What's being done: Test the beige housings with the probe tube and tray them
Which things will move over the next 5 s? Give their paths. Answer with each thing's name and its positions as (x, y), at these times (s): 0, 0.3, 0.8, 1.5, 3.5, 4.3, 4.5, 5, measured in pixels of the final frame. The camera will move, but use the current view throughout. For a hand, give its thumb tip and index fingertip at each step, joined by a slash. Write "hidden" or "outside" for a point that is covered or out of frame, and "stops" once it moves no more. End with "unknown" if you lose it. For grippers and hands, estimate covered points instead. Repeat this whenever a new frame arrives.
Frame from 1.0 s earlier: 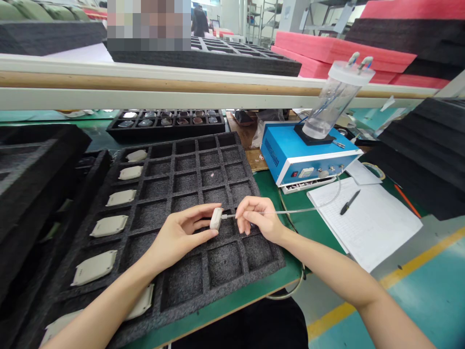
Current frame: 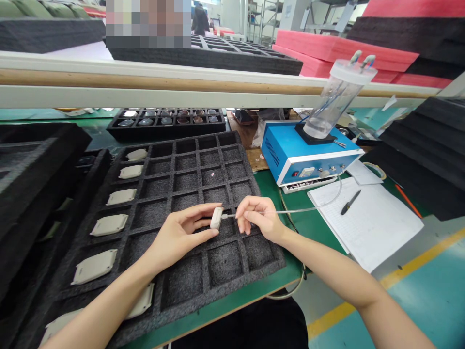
clear probe tube with metal tip: (282, 212) (282, 212) (282, 212) (282, 212) (270, 215) (281, 217) (280, 217) (274, 216)
beige housing: (217, 218) (217, 218) (217, 218) (214, 217) (138, 251) stops

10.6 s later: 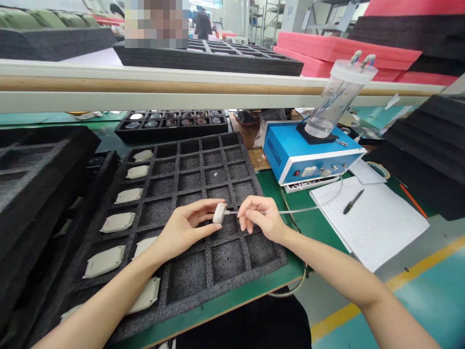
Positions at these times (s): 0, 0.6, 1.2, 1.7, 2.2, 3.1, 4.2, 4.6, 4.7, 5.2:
beige housing: (219, 213) (221, 213) (155, 208) (161, 216) (151, 217) stops
beige housing: hidden hidden hidden hidden hidden outside (194, 201) (211, 200) stops
left hand: (223, 225)/(225, 203) (224, 226)/(226, 203) (155, 207)/(154, 200) (154, 207)/(166, 206) unknown
right hand: (242, 214)/(240, 217) (242, 215)/(240, 218) (249, 207)/(248, 210) (248, 210)/(246, 213) (245, 210)/(243, 214) (242, 209)/(241, 217) (241, 216)/(240, 220) (242, 215)/(240, 221) (242, 214)/(240, 220) (243, 213)/(241, 217)

